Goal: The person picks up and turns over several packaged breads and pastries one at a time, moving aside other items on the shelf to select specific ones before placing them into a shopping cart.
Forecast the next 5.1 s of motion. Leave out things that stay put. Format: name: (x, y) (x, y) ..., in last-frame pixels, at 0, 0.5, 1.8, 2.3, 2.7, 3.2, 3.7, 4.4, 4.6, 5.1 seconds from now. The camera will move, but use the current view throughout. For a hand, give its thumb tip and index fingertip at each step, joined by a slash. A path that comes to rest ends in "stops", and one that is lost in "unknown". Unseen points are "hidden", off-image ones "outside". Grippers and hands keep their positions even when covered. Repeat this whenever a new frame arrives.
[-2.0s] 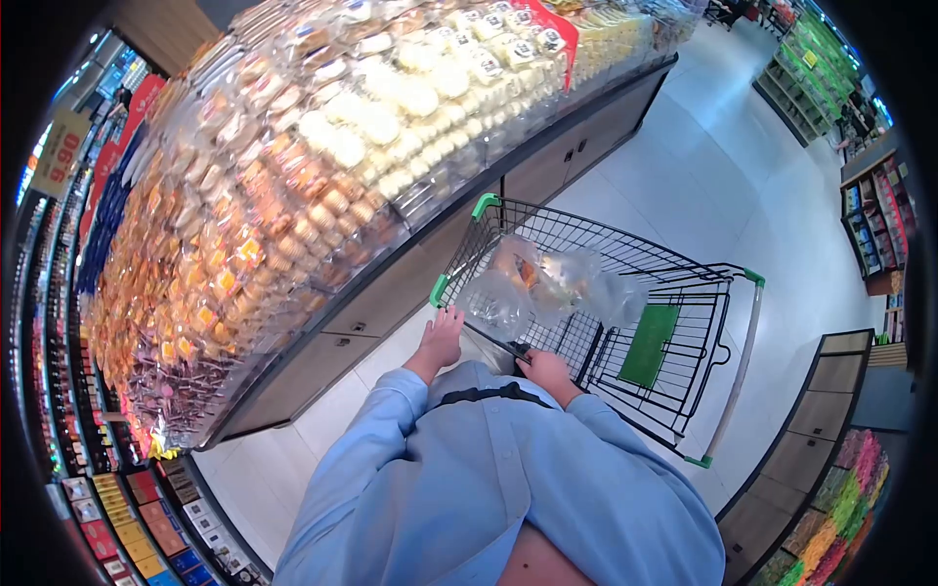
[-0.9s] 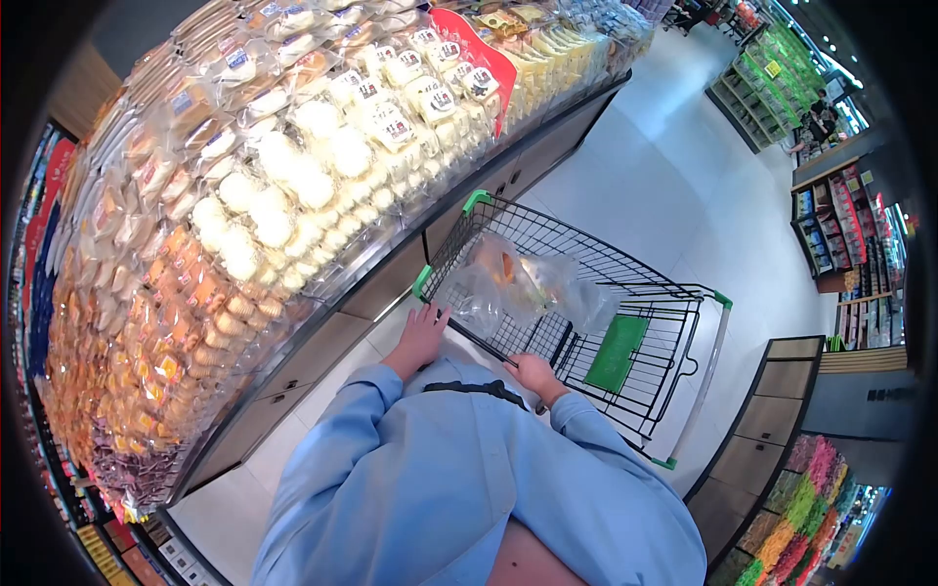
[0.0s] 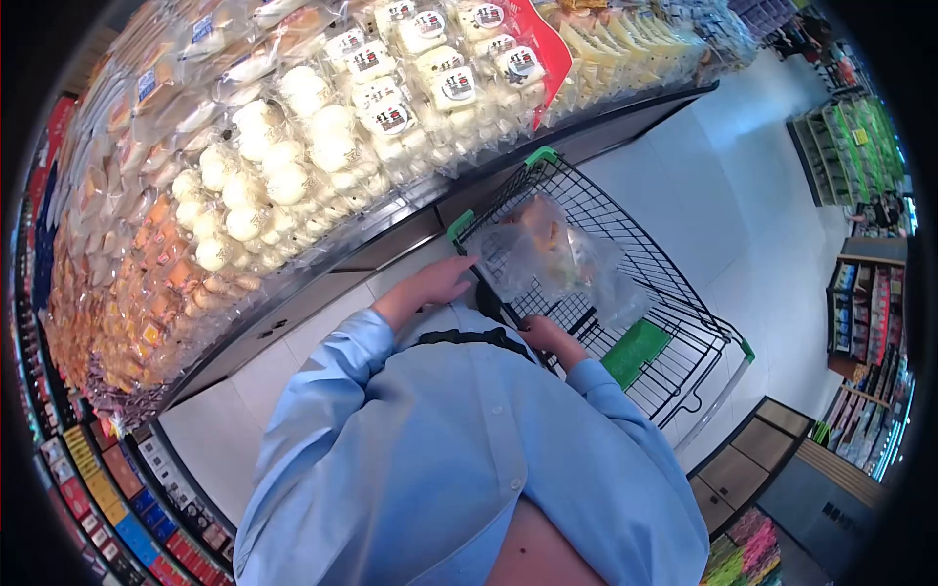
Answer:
black wire shopping cart with green trim: (598, 293) (604, 283) (600, 279) stops
square white pastry packet with printed label: (390, 116) (390, 116) (390, 116) (389, 119) (387, 109) (451, 222) (454, 256) (445, 250) (435, 239) (434, 258)
left hand: (466, 286)/(476, 257) (443, 204)/(449, 175) (400, 169)/(392, 134) (397, 139)/(379, 92) (398, 125)/(372, 90) (441, 242)/(452, 184) (428, 262)/(438, 247) (403, 249)/(425, 238) (435, 269)/(420, 235) (422, 263)/(427, 249)
right hand: (510, 332)/(523, 332) (522, 312)/(537, 315) (510, 301)/(518, 297) (507, 302)/(519, 292) (509, 242)/(513, 227) (494, 230)/(470, 200) (494, 233)/(453, 230) (490, 240)/(476, 225) (468, 259)/(467, 222) (475, 243)/(450, 229)

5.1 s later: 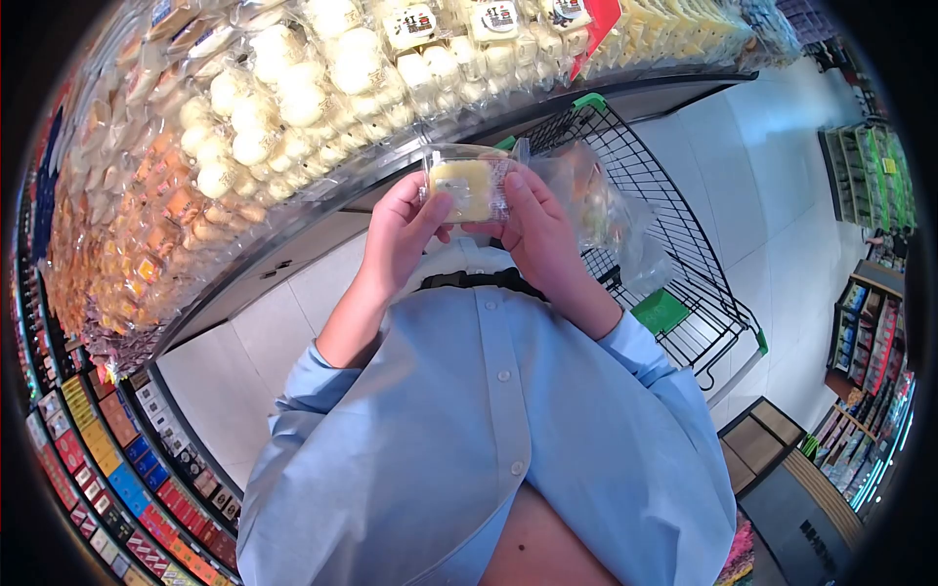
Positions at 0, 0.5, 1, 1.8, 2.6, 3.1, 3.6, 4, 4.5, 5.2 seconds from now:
square white pastry packet with printed label: (463, 189) (498, 172) (590, 214) (536, 183) hidden hidden hidden hidden hidden hidden
brown bread packet with blue label: (164, 15) (164, 15) (164, 15) (164, 15) (164, 15) (164, 15) (164, 15) (161, 17) (186, 116) (209, 242)
left hand: (447, 194)/(454, 180) (481, 208)/(482, 165) (540, 210)/(546, 187) (521, 225)/(524, 201) (382, 225)/(378, 205) (216, 186)/(217, 146) (132, 75)/(137, 74) (140, 58)/(148, 59) (181, 176)/(184, 175) (206, 265)/(221, 237)
right hand: (514, 177)/(484, 159) (524, 168)/(499, 153) (600, 204)/(584, 196) (533, 190)/(538, 191) (502, 191)/(505, 185) (319, 140)/(312, 118) (189, 38)/outside outside (201, 80)/(209, 73) (208, 195)/(207, 211)

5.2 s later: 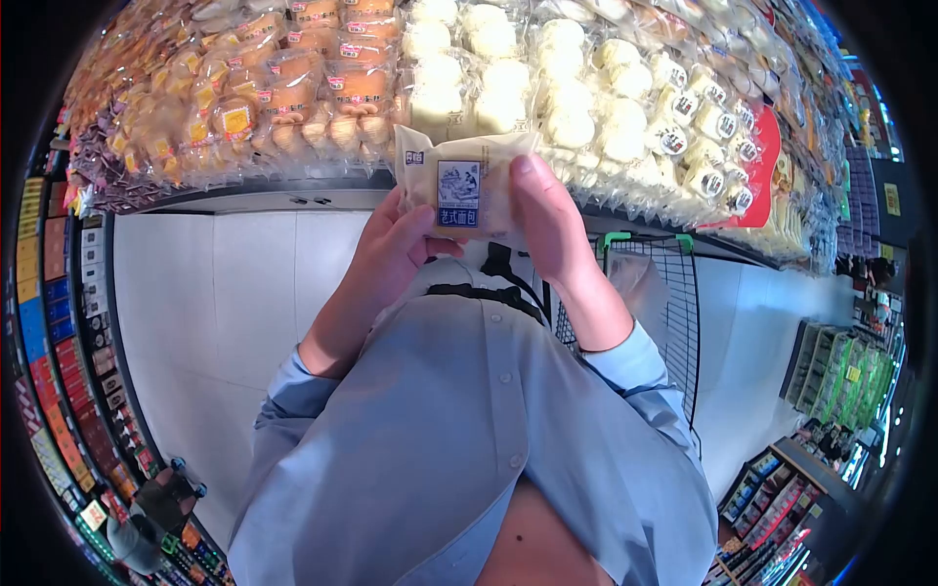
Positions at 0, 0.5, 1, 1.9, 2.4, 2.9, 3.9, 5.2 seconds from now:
brown bread packet with blue label: (462, 188) (450, 212) (412, 181) (515, 172) (521, 166) (540, 200) (642, 296) hidden
left hand: (423, 202)/(445, 182) (406, 215)/(440, 208) (379, 197)/(392, 172) (446, 173)/(455, 143) (449, 178)/(462, 157) (477, 205)/(479, 184) (622, 275)/(625, 260) (624, 274)/(627, 265)
right hand: (529, 154)/(478, 152) (518, 179)/(484, 177) (500, 186)/(493, 157) (572, 165)/(519, 142) (586, 142)/(539, 122) (609, 181)/(564, 158) (651, 294)/(642, 289) (615, 273)/(625, 284)

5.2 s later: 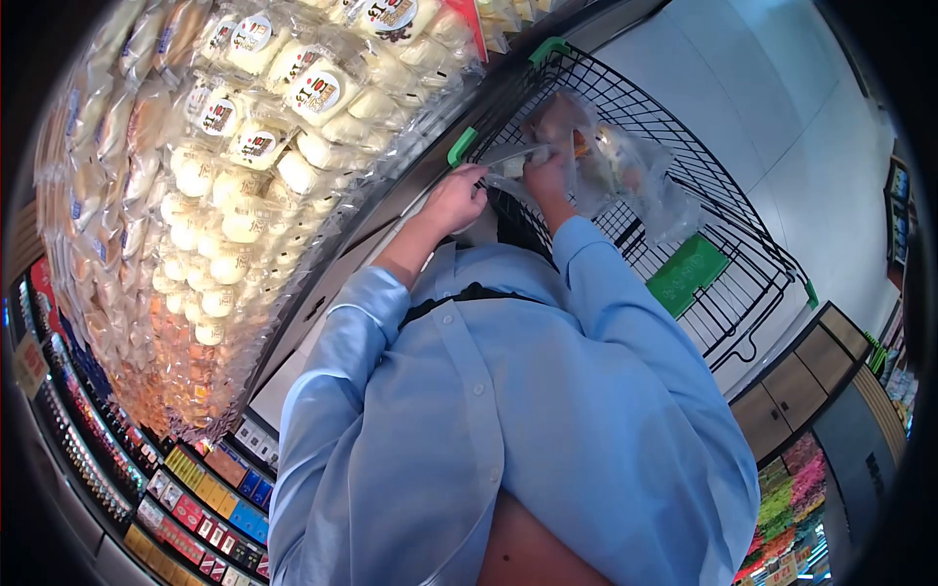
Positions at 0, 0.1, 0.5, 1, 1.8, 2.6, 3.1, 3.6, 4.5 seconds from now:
left hand: (482, 190)/(484, 171) (481, 191)/(483, 170) (479, 188)/(476, 166) (479, 200)/(478, 177) (520, 199)/(522, 180) (492, 177)/(501, 157) (483, 186)/(484, 167) (485, 197)/(488, 174) (289, 293)/(247, 269)
right hand: (519, 161)/(551, 152) (511, 166)/(542, 150) (525, 179)/(551, 158) (512, 176)/(516, 162) (537, 170)/(540, 141) (561, 191)/(561, 182) (518, 207)/(520, 220) (526, 205)/(527, 211) (301, 243)/(295, 205)

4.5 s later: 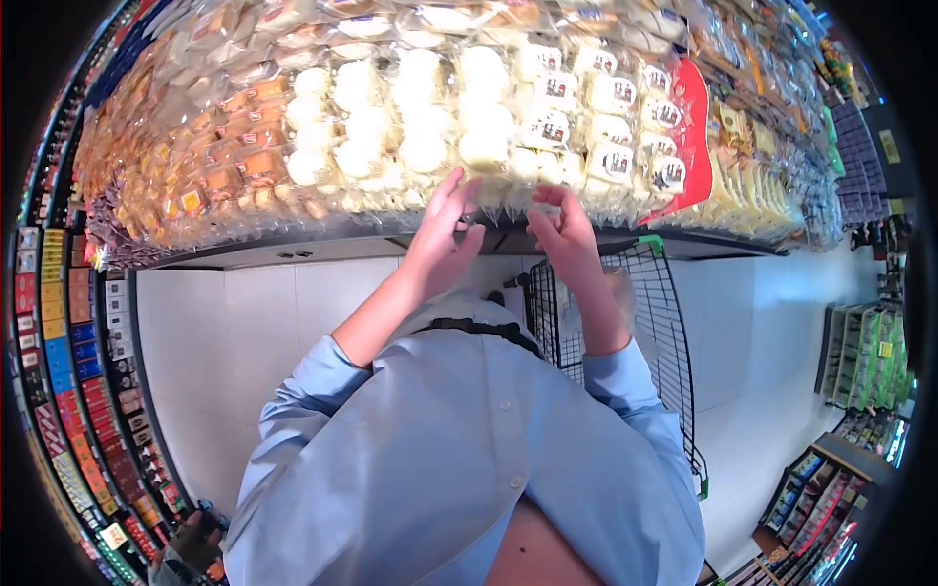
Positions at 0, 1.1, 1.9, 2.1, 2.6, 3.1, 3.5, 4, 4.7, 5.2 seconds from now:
round white cake in clear wrapper: (485, 149) (492, 218) (506, 238) (508, 244) (501, 247) (532, 236) (500, 237) (488, 239) (615, 284) (586, 318)
left hand: (474, 227)/(480, 180) (451, 222)/(470, 201) (480, 251)/(497, 241) (484, 251)/(501, 244) (474, 253)/(493, 245) (496, 292)/(512, 232) (459, 248)/(467, 215) (451, 248)/(453, 229) (580, 279)/(587, 269) (564, 300)/(566, 284)
right hand: (532, 213)/(541, 190) (516, 209)/(505, 203) (553, 223)/(513, 217) (554, 230)/(516, 220) (551, 238)/(522, 224) (514, 269)/(542, 209) (533, 239)/(502, 203) (537, 229)/(495, 200) (648, 283)/(624, 259) (599, 310)/(588, 307)

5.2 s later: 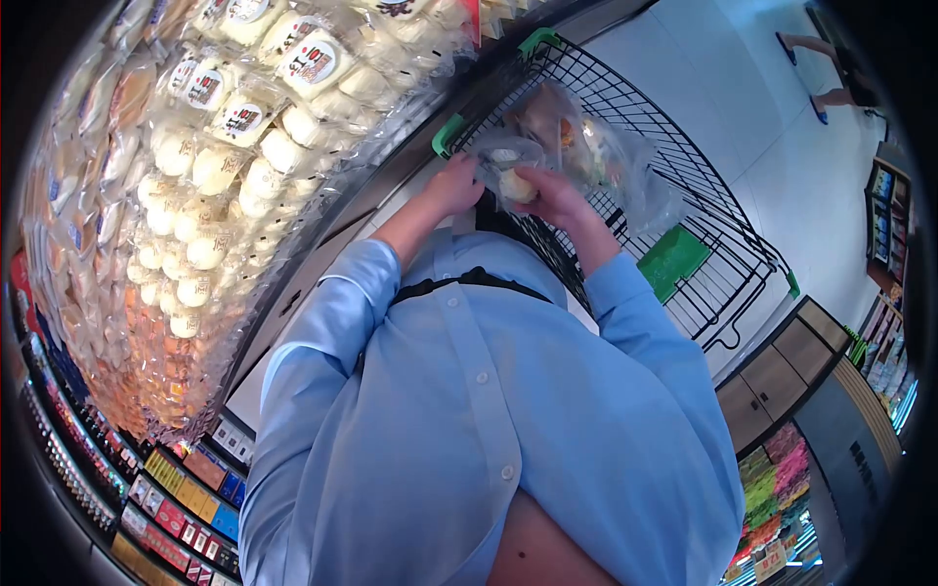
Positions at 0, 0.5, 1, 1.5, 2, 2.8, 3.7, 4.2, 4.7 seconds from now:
round white cake in clear wrapper: (517, 185) (502, 153) hidden hidden hidden hidden hidden hidden hidden
round white cake in clear wrapper: (185, 324) (185, 324) (185, 324) (185, 324) (185, 324) (186, 324) (198, 378) (210, 357) (225, 355)
left hand: (481, 184)/(474, 162) (467, 179)/(460, 155) (453, 188)/(450, 164) (296, 288)/(292, 259) (202, 367)/(197, 355) (199, 345)/(183, 334) (186, 395)/(189, 372) (212, 395)/(211, 357) (219, 396)/(229, 350)
right hand: (523, 168)/(512, 170) (491, 159)/(509, 146) (493, 170)/(494, 168) (430, 166)/(427, 172) (224, 325)/(216, 318) (200, 337)/(188, 311) (182, 374)/(185, 367) (186, 342)/(195, 337) (205, 334)/(206, 339)

